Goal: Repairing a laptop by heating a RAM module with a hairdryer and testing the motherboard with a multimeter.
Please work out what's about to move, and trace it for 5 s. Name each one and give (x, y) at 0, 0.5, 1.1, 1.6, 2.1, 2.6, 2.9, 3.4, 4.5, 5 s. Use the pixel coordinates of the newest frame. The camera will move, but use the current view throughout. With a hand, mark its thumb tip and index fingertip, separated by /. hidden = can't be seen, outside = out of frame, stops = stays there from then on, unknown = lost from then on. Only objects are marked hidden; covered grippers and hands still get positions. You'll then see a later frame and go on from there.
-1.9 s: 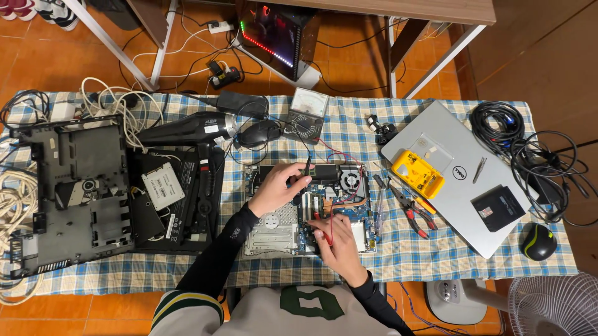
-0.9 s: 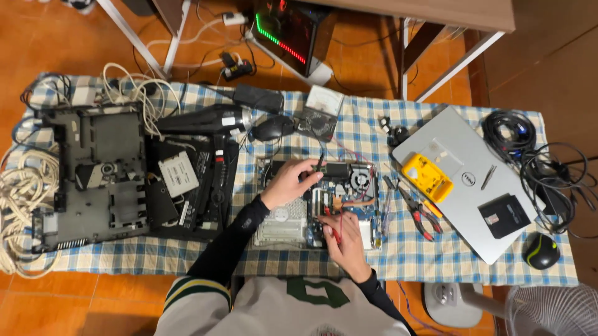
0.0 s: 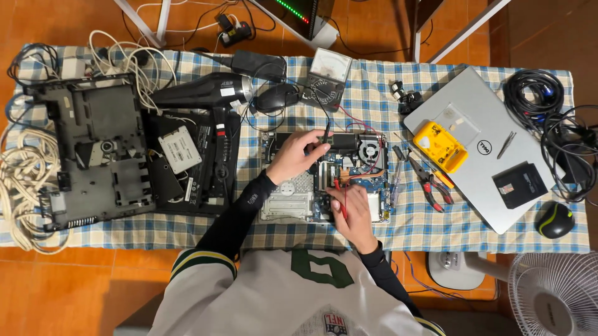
red multimeter probe: (340, 201) (343, 202) (345, 201) (343, 200) (343, 199) (343, 203) (342, 191) (332, 191) (330, 200) (333, 207)
right hand: (334, 201)/(330, 191) (336, 201)/(332, 189) (336, 202)/(333, 188) (335, 201)/(331, 188) (337, 198)/(336, 181) (336, 201)/(334, 183) (338, 193)/(335, 176) (329, 194)/(326, 179) (324, 201)/(321, 185) (326, 207)/(322, 203)

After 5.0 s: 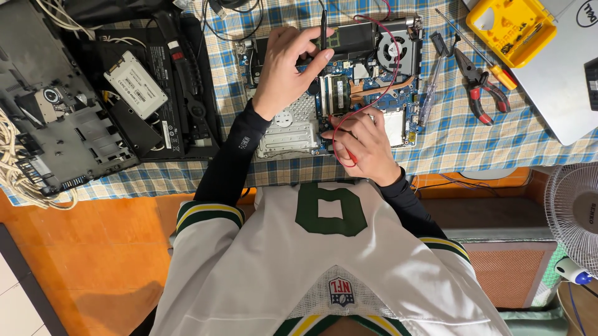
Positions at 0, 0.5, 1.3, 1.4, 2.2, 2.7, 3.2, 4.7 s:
black multimeter probe: (323, 35) (336, 56) (340, 51) (341, 48) (337, 52) (340, 44) (342, 40) (346, 26)
red multimeter probe: (343, 141) (343, 145) (343, 141) (347, 137) (341, 141) (342, 136) (346, 131) (346, 120)
left hand: (331, 53)/(330, 32) (340, 75)/(343, 52) (344, 72)/(348, 48) (345, 70)/(349, 46) (341, 71)/(344, 48) (343, 65)/(347, 40) (347, 58)/(346, 35) (348, 49)/(348, 24)
right hand: (334, 141)/(328, 136) (335, 144)/(329, 128) (335, 140)/(332, 124) (337, 138)/(333, 122) (333, 140)/(329, 126) (332, 136)/(329, 121) (334, 130)/(330, 117) (335, 123)/(332, 107)

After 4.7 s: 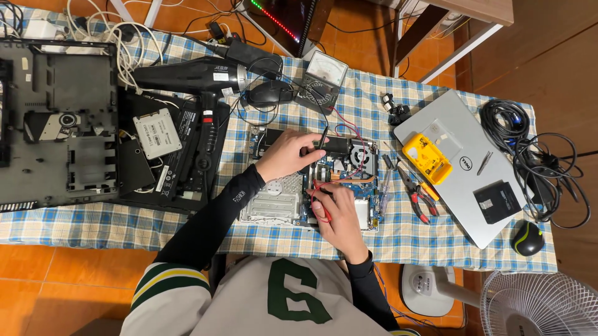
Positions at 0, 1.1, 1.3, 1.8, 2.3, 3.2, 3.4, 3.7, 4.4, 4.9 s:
black multimeter probe: (322, 141) (320, 145) (320, 146) (316, 148) (315, 148) (314, 145) (312, 144) (313, 147) (311, 144) (308, 141)
left hand: (323, 154)/(323, 141) (321, 158)/(322, 141) (321, 161)/(320, 143) (317, 158)/(320, 144) (316, 161)/(317, 147) (315, 159)/(315, 143) (314, 159)/(314, 143) (313, 161)/(312, 145) (313, 159)/(311, 143) (311, 153)/(309, 137)
right hand: (313, 203)/(311, 191) (312, 210)/(309, 197) (311, 209)/(308, 197) (311, 210)/(307, 199) (307, 212)/(305, 201) (306, 211)/(304, 200) (308, 213)/(307, 205) (308, 213)/(307, 202) (306, 212)/(304, 199) (309, 219)/(306, 207)

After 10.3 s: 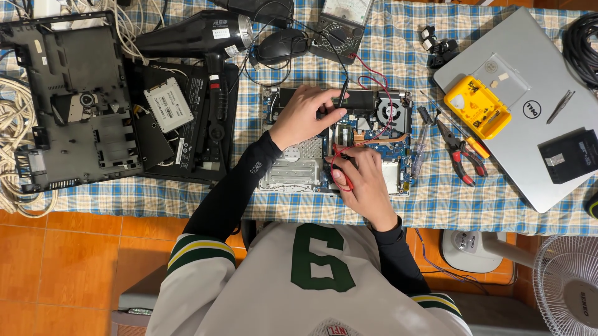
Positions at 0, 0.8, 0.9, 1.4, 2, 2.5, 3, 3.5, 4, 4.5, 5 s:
right hand: (331, 172)/(330, 158) (331, 172)/(330, 159) (331, 172)/(330, 159) (335, 175)/(332, 163) (332, 177)/(329, 166) (330, 175)/(329, 165) (330, 177)/(329, 166) (332, 180)/(332, 175) (327, 176)/(327, 166) (327, 174)/(327, 164) (334, 177)/(334, 166)

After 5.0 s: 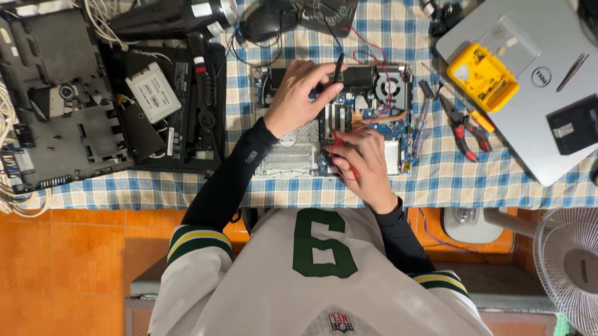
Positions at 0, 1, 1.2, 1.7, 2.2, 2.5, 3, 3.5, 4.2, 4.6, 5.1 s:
black multimeter probe: (337, 72) (267, 7) (274, 11) (284, 15) (300, 28) (300, 26) (300, 28) (302, 32) (293, 25) (262, 7) (293, 31)
red multimeter probe: (347, 157) (442, 23) (419, 34) (411, 34) (401, 34) (399, 33) (398, 36) (398, 38) (398, 40) (398, 36) (397, 41)
left hand: (340, 89)/(338, 67) (278, 17)/(272, 7) (280, 19)/(274, 11) (287, 21)/(282, 12) (300, 30)/(296, 25) (299, 28)/(296, 22) (301, 30)/(298, 25) (302, 32)/(297, 31) (289, 26)/(287, 27) (263, 11)/(259, 6) (293, 33)/(288, 20)
right hand: (333, 161)/(332, 148) (442, 24)/(430, 22) (416, 33)/(408, 29) (404, 38)/(400, 29) (395, 39)/(392, 27) (393, 39)/(391, 28) (391, 42)/(389, 31) stops

